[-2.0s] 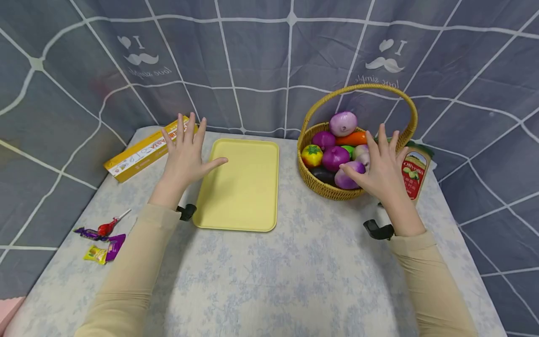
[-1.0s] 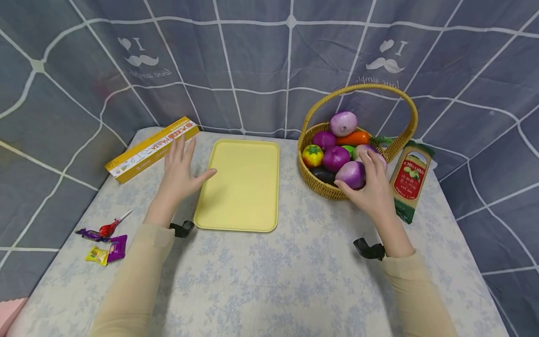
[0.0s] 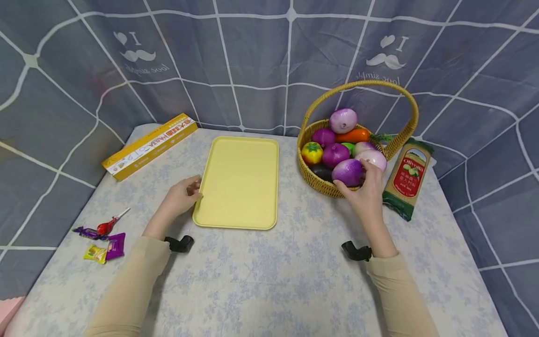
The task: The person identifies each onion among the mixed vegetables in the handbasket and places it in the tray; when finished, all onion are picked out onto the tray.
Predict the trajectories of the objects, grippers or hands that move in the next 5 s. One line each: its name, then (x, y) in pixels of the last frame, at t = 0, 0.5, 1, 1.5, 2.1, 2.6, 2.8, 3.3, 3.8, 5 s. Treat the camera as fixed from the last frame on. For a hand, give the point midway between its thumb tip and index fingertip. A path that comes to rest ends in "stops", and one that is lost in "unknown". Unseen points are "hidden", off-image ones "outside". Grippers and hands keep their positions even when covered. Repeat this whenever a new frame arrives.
yellow plastic tray: (238, 182) (242, 182) (250, 182) stops
violet onion with pale base: (348, 172) (348, 171) (311, 158) (257, 154) (243, 151) (240, 148) (235, 148) stops
left hand: (198, 185) (201, 188) (209, 187) stops
right hand: (347, 171) (347, 170) (309, 157) (255, 152) (239, 149) (241, 148) (249, 146) (303, 154) (365, 164) (374, 166)

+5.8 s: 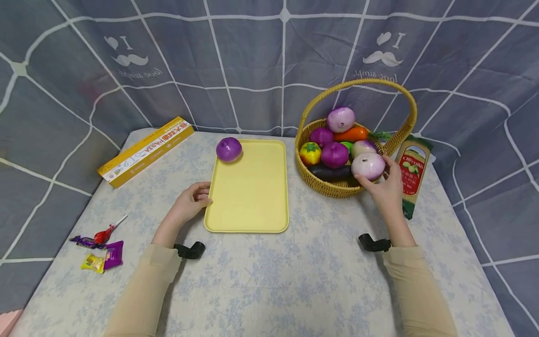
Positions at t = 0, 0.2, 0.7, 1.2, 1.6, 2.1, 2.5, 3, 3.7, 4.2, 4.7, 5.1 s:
pale pinkish-white onion: (368, 167) (369, 165) (346, 162) (291, 161) (268, 158) stops
right hand: (369, 164) (369, 164) (347, 160) (292, 161) (267, 156) (262, 151) (264, 153) (266, 152) (278, 149) (314, 152) (341, 152) (338, 152)

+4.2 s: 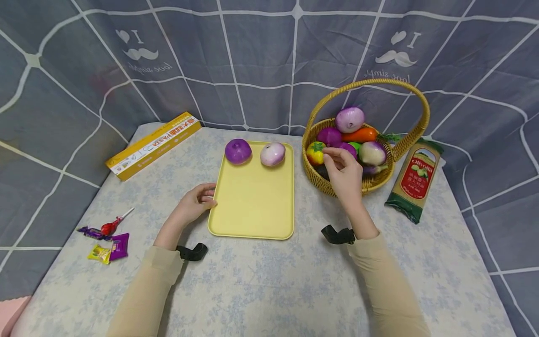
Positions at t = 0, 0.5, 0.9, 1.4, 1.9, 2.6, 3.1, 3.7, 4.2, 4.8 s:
magenta onion: (346, 152) (346, 152) (346, 152) (341, 155) (341, 155) (341, 156) (316, 155) (263, 173) (245, 177) (241, 176)
right hand: (322, 152) (350, 153) (346, 153) (342, 151) (341, 151) (340, 151) (316, 152) (260, 171) (241, 175) (238, 175)

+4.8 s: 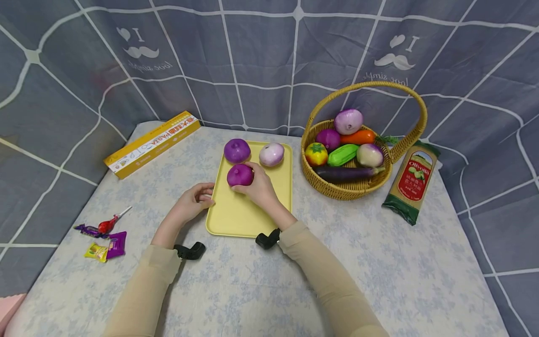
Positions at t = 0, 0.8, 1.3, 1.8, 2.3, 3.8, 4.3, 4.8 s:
right hand: (237, 175) (238, 174) (251, 168) (291, 161) (347, 158) (367, 151) stops

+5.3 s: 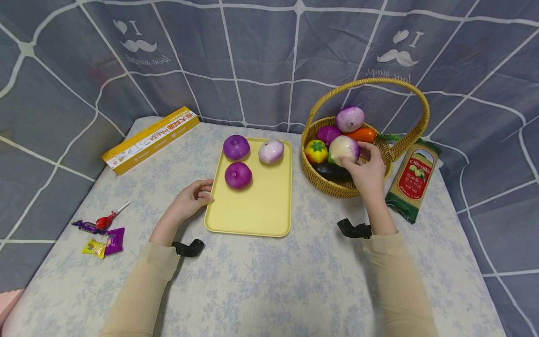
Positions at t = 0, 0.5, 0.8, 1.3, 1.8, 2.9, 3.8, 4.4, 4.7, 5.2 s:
cream and purple onion: (344, 151) (302, 158) (280, 165) (271, 173) (269, 175) (275, 175) stops
right hand: (347, 150) (305, 156) (283, 163) (275, 169) (274, 170) (283, 166) (346, 123) (355, 114) (356, 114) (351, 118)

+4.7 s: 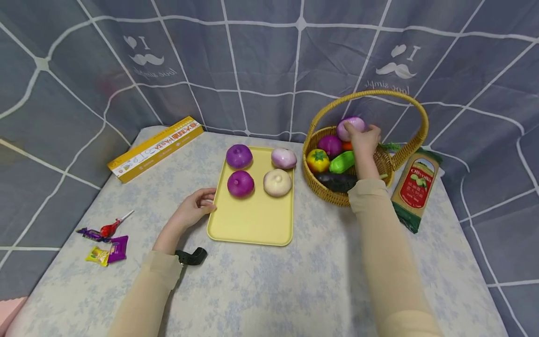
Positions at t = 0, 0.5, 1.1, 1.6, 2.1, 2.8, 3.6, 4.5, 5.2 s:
lilac onion: (350, 128) (352, 128) (350, 128) (350, 128) (357, 132) (331, 162) (256, 207) (242, 213) (242, 213)
right hand: (357, 123) (351, 127) (352, 128) (353, 130) (359, 132) (335, 163) (256, 206) (243, 210) (272, 189)

